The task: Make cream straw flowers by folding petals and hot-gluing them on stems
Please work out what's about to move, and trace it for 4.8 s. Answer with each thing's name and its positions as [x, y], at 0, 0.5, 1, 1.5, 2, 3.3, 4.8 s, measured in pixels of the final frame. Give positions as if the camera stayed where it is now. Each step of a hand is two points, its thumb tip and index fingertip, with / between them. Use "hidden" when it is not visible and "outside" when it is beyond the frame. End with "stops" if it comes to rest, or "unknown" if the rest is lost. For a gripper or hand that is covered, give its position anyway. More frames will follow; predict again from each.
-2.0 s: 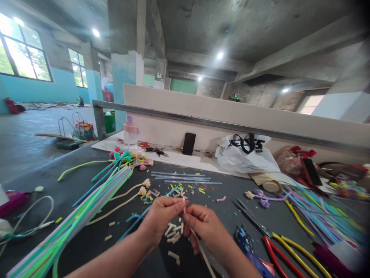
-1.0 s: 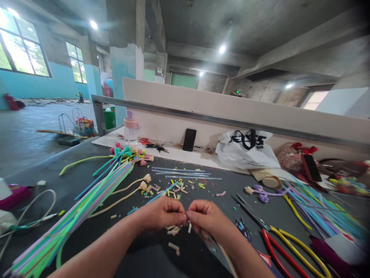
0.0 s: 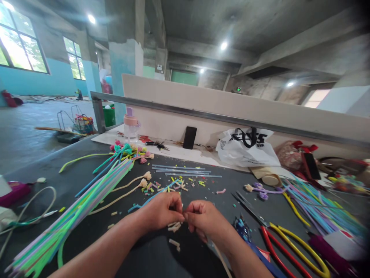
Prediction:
cream pipe-cleaner flower stem: [215, 249] [224, 267] outside outside outside [222, 274] [198, 233]
left hand: [182, 220]/[180, 215] [178, 217]/[178, 214] [182, 228]/[182, 231] [191, 234]/[190, 237] [189, 236]/[187, 241] [190, 233]/[192, 235] [195, 238]/[193, 238]
right hand: [185, 217]/[186, 219] [186, 218]/[184, 222] [190, 229]/[187, 235] [195, 235]/[194, 240] [196, 240]/[194, 247] [192, 236]/[195, 242] [200, 236]/[200, 242]

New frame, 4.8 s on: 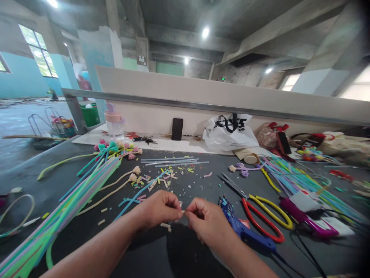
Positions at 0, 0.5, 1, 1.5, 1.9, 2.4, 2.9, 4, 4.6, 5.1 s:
cream pipe-cleaner flower stem: [184, 212] [182, 204] [180, 199] [191, 235] [193, 237] [189, 233] [182, 207] [185, 209] [192, 234] [192, 235]
left hand: [182, 216]/[180, 217] [185, 206]/[181, 209] [182, 199]/[180, 202] [184, 199]/[181, 204] [185, 203]/[183, 206] [185, 200]/[182, 205] [183, 200]/[181, 206] [185, 205]/[183, 209] [183, 195]/[179, 202] [185, 203]/[186, 206]
right hand: [187, 215]/[187, 219] [185, 217]/[178, 219] [183, 224]/[177, 202] [180, 206]/[179, 209] [180, 207]/[180, 212] [177, 205]/[179, 216] [178, 206]/[180, 222] [180, 213]/[185, 224] [178, 207]/[182, 219] [182, 204]/[181, 212]

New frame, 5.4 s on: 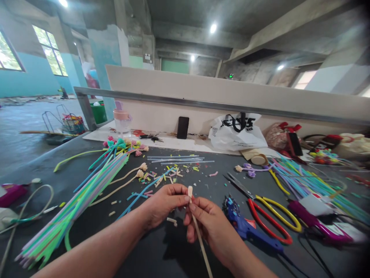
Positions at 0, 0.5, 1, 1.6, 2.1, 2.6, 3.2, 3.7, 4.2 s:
cream pipe-cleaner flower stem: [198, 233] [198, 238] [198, 241] [203, 245] [185, 216] [190, 207] [194, 205] [212, 182] [206, 188]
left hand: [192, 198]/[193, 201] [191, 197]/[188, 201] [192, 197]/[194, 204] [190, 194]/[188, 204] [181, 219]/[180, 223] [192, 208]/[185, 217] [182, 190]/[176, 201] [190, 196]/[186, 208] [188, 202]/[188, 214]
right hand: [189, 201]/[187, 210] [188, 204]/[188, 213] [189, 203]/[187, 212] [184, 206]/[184, 216] [192, 221]/[191, 227] [192, 211]/[190, 217] [200, 217]/[205, 228] [212, 193]/[217, 196] [198, 197]/[205, 201]

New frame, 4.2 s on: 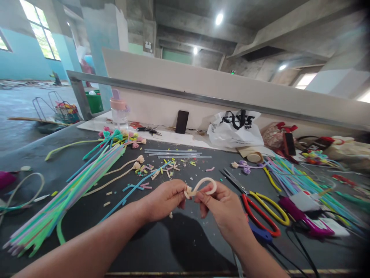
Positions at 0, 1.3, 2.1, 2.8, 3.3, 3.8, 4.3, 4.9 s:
cream pipe-cleaner flower stem: [204, 181] [196, 180] [174, 198] [185, 219] [201, 230] [203, 235] [184, 218] [202, 177]
left hand: [186, 194]/[185, 206] [185, 190]/[182, 203] [181, 174]/[181, 183] [187, 184]/[184, 196] [185, 189]/[187, 198] [187, 191]/[186, 201] [195, 206]/[192, 214] [194, 195]/[193, 192]
right hand: [195, 191]/[203, 194] [187, 191]/[187, 203] [179, 242]/[176, 247] [190, 192]/[184, 203] [185, 197]/[187, 215] [183, 203]/[189, 223] [195, 205]/[190, 195] [196, 195]/[199, 201]

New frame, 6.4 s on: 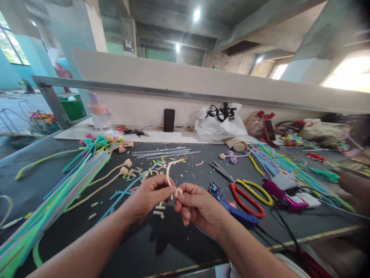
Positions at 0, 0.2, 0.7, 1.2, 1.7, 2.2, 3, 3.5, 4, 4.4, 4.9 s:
cream pipe-cleaner flower stem: [168, 171] [169, 174] [173, 178] [165, 175] [168, 177] [169, 186] [161, 176] [159, 177] [172, 168] [176, 189] [180, 194]
left hand: [177, 188]/[174, 191] [179, 193]/[176, 196] [179, 192]/[175, 199] [173, 187]/[170, 191] [174, 184]/[170, 192] [172, 181]/[171, 187] [166, 176]/[161, 179] [164, 172]/[158, 175] [164, 177]/[165, 178] [172, 190]/[178, 191] [172, 197]/[177, 200]
right hand: [178, 194]/[178, 195] [179, 193]/[178, 197] [174, 201]/[176, 201] [170, 210]/[176, 209] [177, 200]/[171, 204] [174, 215]/[171, 214] [175, 214]/[175, 215] [171, 205]/[169, 207] [188, 186]/[189, 188] [185, 190]/[189, 195] [181, 194]/[185, 198]

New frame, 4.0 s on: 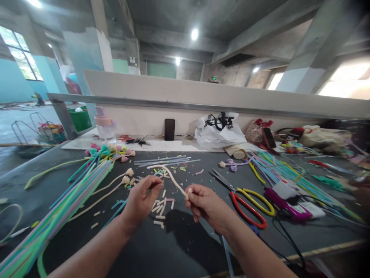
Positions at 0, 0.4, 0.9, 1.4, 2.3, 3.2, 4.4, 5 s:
cream pipe-cleaner flower stem: [171, 177] [175, 198] [178, 203] [179, 204] [182, 202] [193, 198] [190, 197] [141, 184]
left hand: [163, 186]/[164, 187] [170, 199]/[177, 199] [171, 205]/[176, 208] [168, 207]/[177, 203] [180, 203]/[180, 209] [196, 201]/[191, 209] [193, 198]/[188, 211] [152, 156]/[151, 163]
right hand: [186, 194]/[187, 197] [183, 199]/[187, 204] [179, 202]/[184, 207] [181, 203]/[179, 203] [188, 196]/[186, 204] [191, 190]/[196, 201] [191, 192]/[192, 200] [191, 190]/[187, 186]

